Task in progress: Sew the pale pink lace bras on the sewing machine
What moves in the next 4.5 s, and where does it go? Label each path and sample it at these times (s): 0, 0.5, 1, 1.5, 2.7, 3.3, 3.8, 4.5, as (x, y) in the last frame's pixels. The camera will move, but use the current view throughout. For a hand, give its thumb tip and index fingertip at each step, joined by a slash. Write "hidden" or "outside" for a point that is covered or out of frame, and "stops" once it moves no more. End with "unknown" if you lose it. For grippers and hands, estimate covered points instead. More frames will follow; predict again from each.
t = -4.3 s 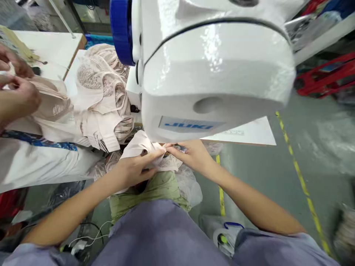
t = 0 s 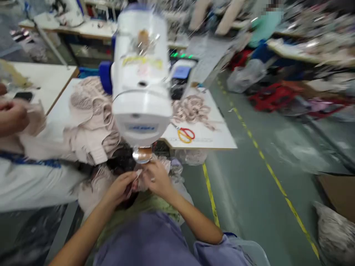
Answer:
pale pink lace bra: (142, 178) (142, 176) (146, 175) (150, 172) (139, 179) (133, 180) (130, 180) (144, 184)
red and yellow scissors: (184, 133) (184, 133) (179, 133) (189, 136) (151, 189) (146, 190) (150, 186) hidden
left hand: (139, 175)/(138, 183) (137, 177)/(141, 183) (137, 173)/(138, 179) (139, 170)/(138, 173) (132, 177)/(133, 183) (132, 173)/(131, 182) (129, 173)/(129, 182) (135, 184)/(141, 182)
right hand: (141, 176)/(139, 169) (140, 180)/(138, 178) (184, 133)/(184, 127) (189, 139)/(193, 135) (156, 194)/(152, 185) (151, 197)/(149, 184) (156, 193)/(153, 185) (152, 181)/(151, 179)

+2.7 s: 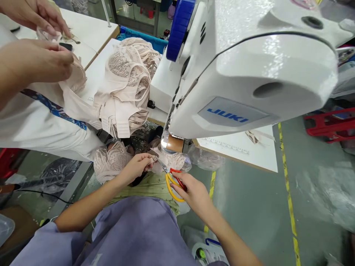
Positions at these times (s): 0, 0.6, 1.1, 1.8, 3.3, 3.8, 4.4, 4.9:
pale pink lace bra: (160, 164) (154, 164) (152, 162) (164, 171) (160, 145) (159, 145) (158, 146) (162, 145)
red and yellow scissors: (171, 179) (166, 178) (172, 176) hidden hidden hidden hidden (235, 131)
left hand: (154, 160)/(153, 166) (156, 156)/(151, 164) (152, 155)/(149, 164) (155, 168)/(160, 167) (167, 163)/(168, 144) (168, 163)/(169, 144) (164, 164)/(165, 141) (169, 165)/(173, 142)
right hand: (173, 185)/(171, 175) (167, 185)/(167, 172) (173, 184)/(171, 174) (172, 171)/(170, 168) (183, 134)/(181, 131) unknown

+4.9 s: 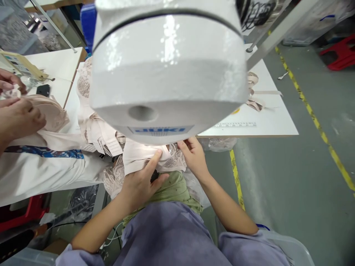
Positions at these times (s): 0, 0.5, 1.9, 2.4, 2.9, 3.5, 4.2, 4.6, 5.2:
pale pink lace bra: (151, 156) (154, 156) (170, 183) (169, 182) (185, 161) (157, 162) (152, 191) (189, 192) (169, 188)
left hand: (164, 175)/(159, 150) (163, 176)/(145, 147) (164, 197)/(163, 204) (177, 204)/(161, 172) (147, 166)/(153, 157) (145, 173)/(144, 172) (140, 182)/(140, 181) (180, 175)/(178, 182) (167, 176)/(163, 185)
right hand: (179, 141)/(177, 139) (170, 152)/(172, 146) (181, 195)/(176, 197) (177, 185)/(167, 185) unknown

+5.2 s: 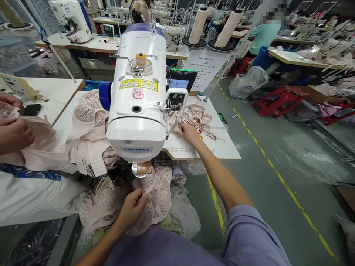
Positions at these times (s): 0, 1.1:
pale pink bra strap: (179, 132) (162, 184)
left hand: (148, 193)/(144, 203) (158, 218)/(158, 225)
right hand: (177, 130)/(180, 129) (161, 181)/(163, 166)

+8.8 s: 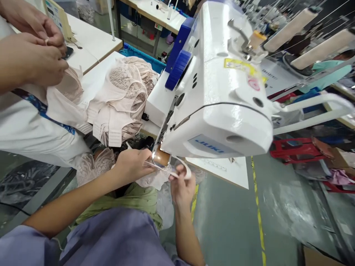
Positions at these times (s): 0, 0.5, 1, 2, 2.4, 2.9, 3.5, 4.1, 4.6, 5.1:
pale pink lace bra: (153, 176) (152, 181) (154, 207) (150, 191) (156, 189) (147, 195) (146, 194) (146, 192) (154, 190) (153, 190)
pale pink bra strap: (181, 170) (164, 218) (190, 195) hidden hidden hidden hidden hidden hidden hidden
left hand: (155, 164)/(147, 159) (148, 171)/(142, 179) (144, 204)/(138, 207) (152, 185)/(147, 187) (148, 182)/(153, 182) (146, 185)/(150, 186) (150, 181)/(149, 182) (151, 178)/(152, 179) (155, 181)/(155, 182) (157, 180)/(160, 179)
right hand: (175, 175)/(173, 173) (152, 222)/(154, 223) (212, 178)/(214, 188) (156, 186)/(155, 186) (167, 176)/(164, 179) (149, 195)/(146, 198) (150, 189)/(146, 190) (154, 184)/(151, 183) (161, 181)/(158, 183) (160, 185)/(156, 185)

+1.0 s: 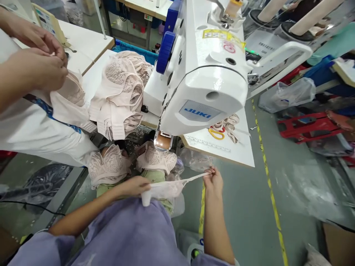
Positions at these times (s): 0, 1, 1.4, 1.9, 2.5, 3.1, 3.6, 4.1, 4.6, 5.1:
pale pink lace bra: (162, 191) (156, 174) (161, 171) (152, 177) (152, 176) (151, 174) (158, 170) (158, 171) (162, 163) (164, 157)
pale pink bra strap: (195, 177) hidden hidden hidden hidden hidden hidden hidden (173, 148) (169, 141)
left hand: (152, 188)/(147, 192) (157, 168)/(153, 171) (153, 166)/(157, 166) (151, 168)/(155, 169) (154, 165)/(154, 166) (155, 161)/(155, 163) (158, 162)/(159, 163) (160, 162)/(163, 161) (160, 150)/(158, 151) (153, 146)/(161, 144)
right hand: (214, 159)/(217, 168) (160, 169)/(160, 170) (169, 158)/(167, 163) (154, 176)/(152, 179) (155, 171)/(152, 172) (158, 166)/(155, 166) (163, 162)/(161, 165) (163, 166)/(160, 167) (167, 149)/(167, 153) (166, 144)/(165, 140)

